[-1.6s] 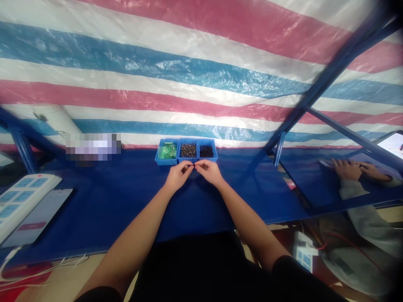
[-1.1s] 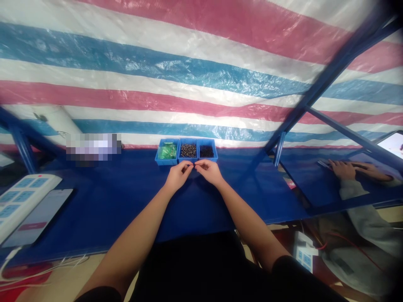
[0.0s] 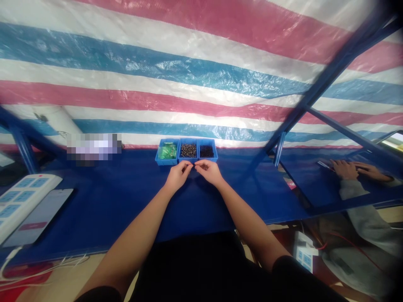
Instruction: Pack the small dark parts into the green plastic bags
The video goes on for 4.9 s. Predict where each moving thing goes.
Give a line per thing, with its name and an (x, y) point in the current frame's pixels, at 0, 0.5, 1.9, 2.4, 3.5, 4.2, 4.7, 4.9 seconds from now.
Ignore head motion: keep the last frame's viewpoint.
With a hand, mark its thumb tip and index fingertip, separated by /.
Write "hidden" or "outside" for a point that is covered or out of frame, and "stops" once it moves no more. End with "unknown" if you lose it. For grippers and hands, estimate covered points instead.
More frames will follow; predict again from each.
right hand: (196, 168)/(195, 165) (196, 167)/(195, 165) (192, 177)/(189, 177) (198, 172)/(195, 169) (197, 168)/(195, 166) stops

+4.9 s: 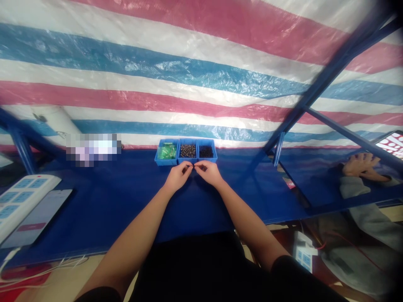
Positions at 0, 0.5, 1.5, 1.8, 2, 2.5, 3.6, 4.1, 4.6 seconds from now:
left hand: (192, 168)/(192, 168) (192, 169)/(192, 168) (191, 167)/(191, 167) (191, 168)/(191, 167) (191, 166)/(190, 167) (191, 167)/(191, 168) (193, 169)/(185, 170) (204, 184)/(203, 161) (207, 188)/(203, 163)
right hand: (197, 168)/(194, 166) (197, 168)/(194, 166) (197, 167)/(195, 164) (197, 167)/(195, 164) (197, 167)/(195, 164) (197, 167)/(195, 164) (204, 158)/(211, 166) (188, 178)/(185, 163) (189, 177)/(182, 169)

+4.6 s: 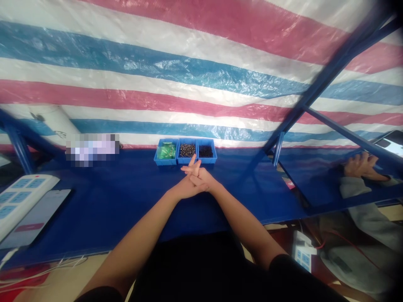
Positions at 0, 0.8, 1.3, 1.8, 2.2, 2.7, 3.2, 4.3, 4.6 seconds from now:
left hand: (206, 187)/(203, 163) (176, 168)/(174, 169) (193, 166)/(193, 168) (194, 165)/(190, 166) (193, 168)/(192, 166) stops
right hand: (189, 177)/(182, 169) (195, 168)/(193, 169) (194, 169)/(192, 165) (195, 166)/(193, 164) stops

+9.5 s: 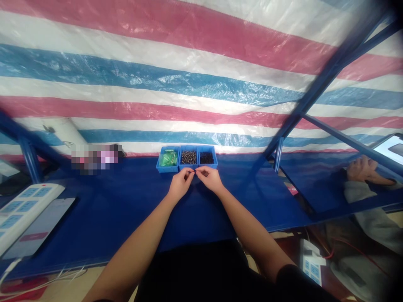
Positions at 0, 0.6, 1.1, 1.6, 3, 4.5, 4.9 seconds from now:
left hand: (193, 174)/(193, 174) (193, 173)/(193, 174) (193, 173)/(193, 174) (193, 174)/(193, 173) (189, 175)/(180, 183) (177, 171)/(169, 166) (176, 169)/(166, 165)
right hand: (198, 173)/(196, 171) (198, 173)/(196, 171) (198, 173)/(196, 171) (198, 173)/(196, 171) (198, 175)/(207, 179) stops

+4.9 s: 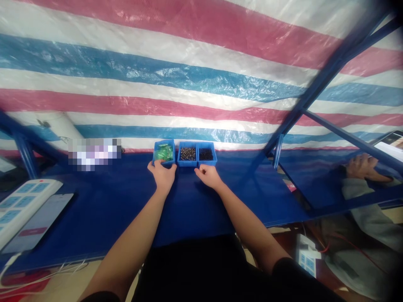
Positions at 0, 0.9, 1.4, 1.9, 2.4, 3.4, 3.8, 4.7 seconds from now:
blue plastic bin: (164, 154) (196, 154) (205, 159) (205, 160) (206, 161) (203, 165) (206, 165) (202, 168)
bunch of green plastic bags: (164, 152) (195, 155) (205, 161) (207, 163) (210, 164) (210, 164) (215, 165) (202, 181)
left hand: (175, 165)/(165, 161) (195, 175)/(191, 170) (199, 179)/(200, 173) (201, 181)/(203, 175) (201, 184)/(206, 178) (204, 185)/(195, 161) (205, 185)/(203, 165) (195, 179)/(197, 163)
right hand: (197, 170)/(205, 175) (195, 172)/(203, 152) (196, 170)/(202, 153) (201, 167)/(212, 150) (202, 168)/(212, 150) (201, 169)/(216, 150) (210, 165)/(223, 150) (218, 166)/(223, 157)

